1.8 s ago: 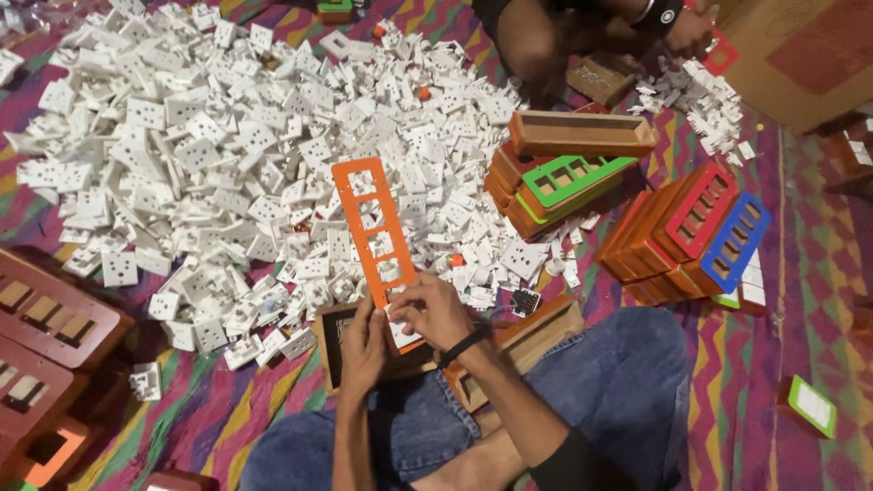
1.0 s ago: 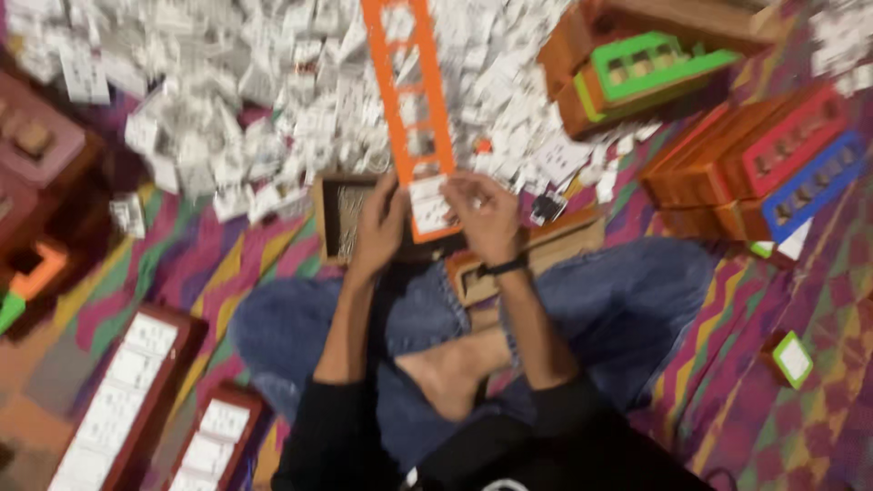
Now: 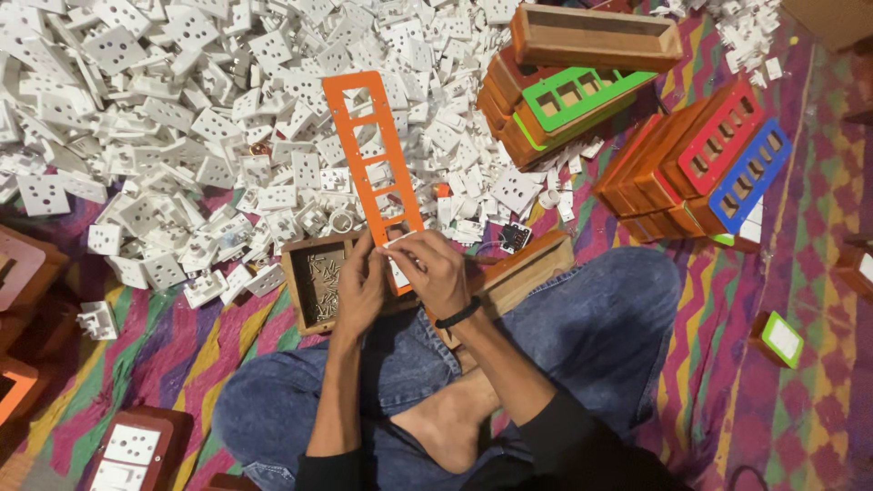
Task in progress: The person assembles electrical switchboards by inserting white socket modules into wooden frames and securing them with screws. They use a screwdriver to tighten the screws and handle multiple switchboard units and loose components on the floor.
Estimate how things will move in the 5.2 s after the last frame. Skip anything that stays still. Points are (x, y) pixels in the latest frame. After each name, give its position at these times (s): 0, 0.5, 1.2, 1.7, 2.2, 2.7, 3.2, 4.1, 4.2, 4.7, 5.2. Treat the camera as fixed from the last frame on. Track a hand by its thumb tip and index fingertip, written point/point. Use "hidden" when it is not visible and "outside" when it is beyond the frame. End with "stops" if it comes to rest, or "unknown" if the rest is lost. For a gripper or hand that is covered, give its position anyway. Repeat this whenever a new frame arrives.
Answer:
orange switchboard faceplate: (381, 181) (372, 184) (350, 182) (348, 189) (353, 182) (367, 156) (364, 178) (345, 189) (346, 183) (312, 169) (310, 171)
left hand: (380, 249)/(380, 220) (373, 247)/(378, 224) (361, 247)/(367, 223) (360, 248)/(366, 225) (369, 251)/(368, 224) (381, 249)/(378, 221) (379, 249)/(379, 222) (365, 250)/(351, 228) (358, 250)/(346, 228) (335, 253)/(321, 225) (325, 246)/(314, 226)
right hand: (391, 253)/(393, 243) (387, 258)/(385, 247) (377, 266)/(376, 257) (377, 266)/(375, 255) (387, 255)/(388, 246) (393, 251)/(401, 246) (393, 254)/(396, 244) (444, 239)/(444, 235) (489, 290)/(486, 286) outside (589, 356)/(576, 350)

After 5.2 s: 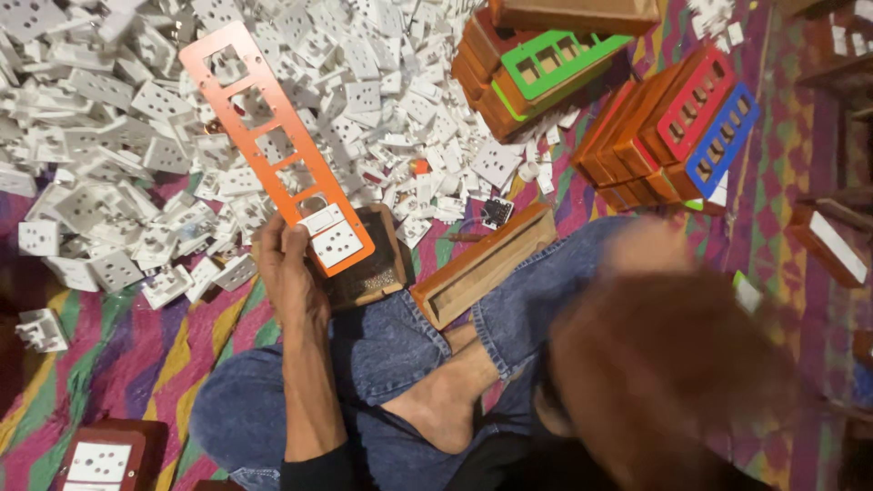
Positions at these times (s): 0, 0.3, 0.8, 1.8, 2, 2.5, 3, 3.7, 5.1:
orange switchboard faceplate: (277, 147) (211, 174) (209, 213) (279, 174) (273, 175) (289, 175) (305, 212) (312, 216) (270, 169)
left hand: (300, 229)/(286, 209) (276, 249)/(237, 206) (239, 241)/(251, 223) (366, 299)/(324, 251) (366, 304)/(318, 254) (346, 276)/(331, 243) (314, 244)/(347, 225) (311, 242)/(350, 223) (314, 226)/(277, 190)
right hand: (613, 330)/(605, 325) (375, 272)/(372, 261) (371, 280)/(367, 273) (346, 273)/(348, 262) (346, 271)/(349, 258) (345, 264)/(342, 254) (353, 274)/(351, 262) (346, 276)/(350, 260) (303, 218)/(286, 204)

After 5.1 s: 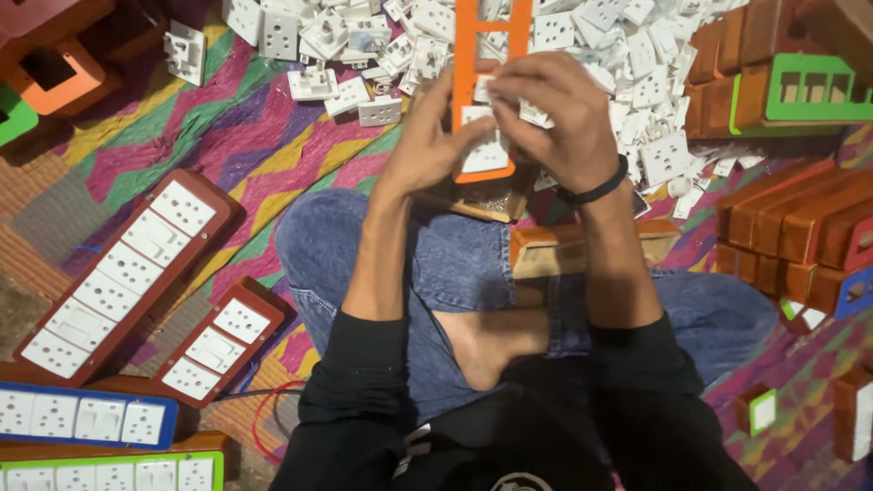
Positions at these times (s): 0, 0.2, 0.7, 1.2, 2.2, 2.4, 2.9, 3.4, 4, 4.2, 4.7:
orange switchboard faceplate: (491, 34) (491, 37) (385, 40) (438, 40) (482, 39) (482, 26) (485, 45) (509, 51) outside outside (440, 55)
white switch module: (488, 90) (483, 97) (398, 62) (447, 51) (488, 77) (486, 83) hidden hidden (433, 85) (441, 92) (433, 131)
left hand: (488, 119)/(481, 61) (480, 101)/(490, 67) (368, 66)/(374, 32) (419, 72)/(430, 40) (460, 93)/(479, 51) (454, 104)/(464, 71) (456, 126)/(469, 111) (476, 143)/(487, 128) (412, 90)/(426, 67) (418, 91)/(431, 63) (433, 111)/(454, 71)
right hand: (501, 106)/(502, 83) (496, 103)/(492, 85) (451, 165)/(435, 141) (458, 171)/(463, 163) (479, 101)/(483, 91) (482, 107)/(485, 99) (469, 129)/(476, 120) (489, 142)/(495, 131) (499, 199)/(495, 181) (483, 204)/(486, 207) (495, 185)/(502, 177)

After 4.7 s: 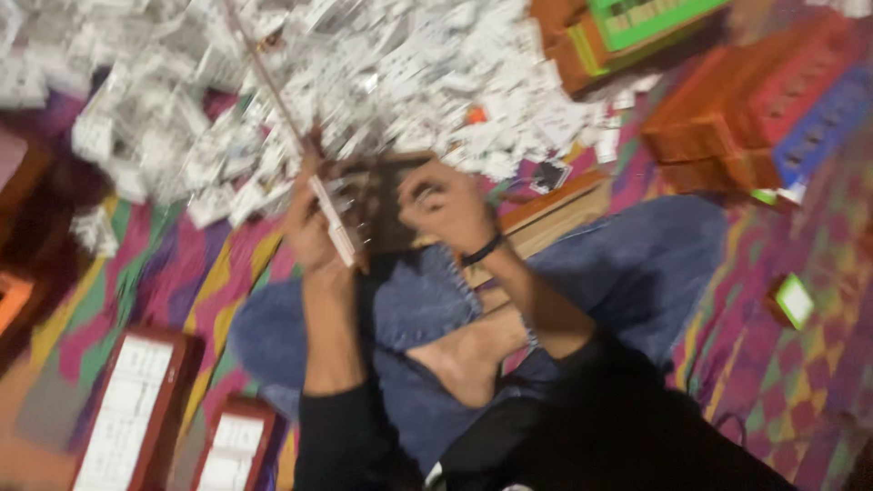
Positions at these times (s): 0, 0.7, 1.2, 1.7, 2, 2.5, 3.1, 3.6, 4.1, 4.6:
orange switchboard faceplate: (293, 130) (351, 158) (355, 157) (356, 160) (362, 161) (364, 163) (374, 162) (376, 161) (381, 161) (369, 159)
white switch module: (322, 194) (367, 200) (368, 197) (368, 199) (373, 198) (375, 199) (382, 200) (382, 197) (387, 196) (378, 197)
left hand: (310, 178)/(317, 136) (343, 183)/(387, 147) (348, 178)/(388, 152) (349, 180)/(390, 151) (355, 178)/(394, 149) (355, 176)/(397, 149) (364, 177)/(402, 148) (366, 175)/(406, 145) (371, 178)/(406, 148) (361, 177)/(387, 142)
right hand: (408, 211)/(411, 201) (394, 192)/(409, 171) (382, 199)/(379, 181) (383, 198)/(377, 182) (384, 199)/(388, 196) (387, 197)/(382, 183) (393, 195)/(390, 183) (407, 191)/(407, 171) (403, 192)/(399, 178) (386, 203)/(389, 194)

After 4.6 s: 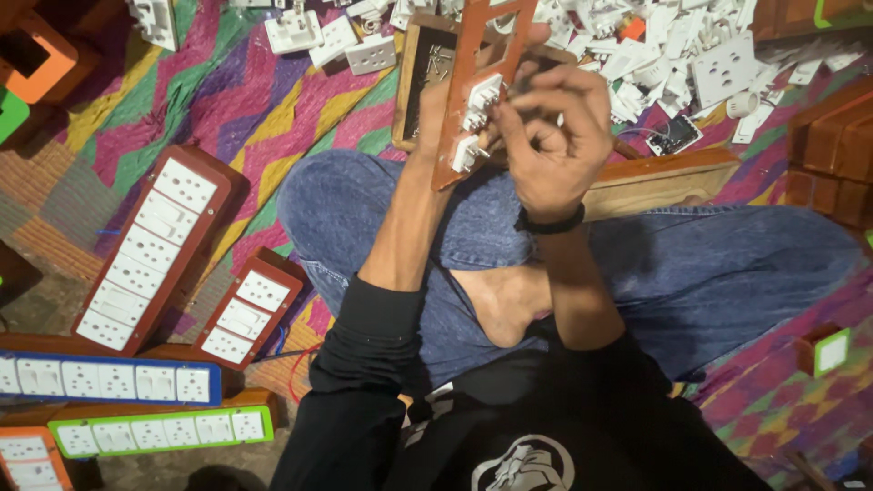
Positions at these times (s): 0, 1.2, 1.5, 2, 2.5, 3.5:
orange switchboard faceplate: (494, 41) (471, 38) (494, 35) (489, 50) (504, 94) (434, 138)
white switch module: (484, 93) (468, 85) (484, 80) (492, 107) (519, 146) (456, 177)
white socket module: hidden hidden hidden hidden outside (438, 144)
left hand: (477, 61)/(522, 27) (472, 53)/(512, 26) (477, 38)/(491, 31) (487, 73)/(483, 38) (512, 119)/(496, 74) (419, 162)/(414, 121)
right hand: (501, 106)/(510, 96) (489, 111)/(502, 93) (639, 84)/(664, 60) (658, 68)/(708, 27) outside (454, 106)/(452, 78)

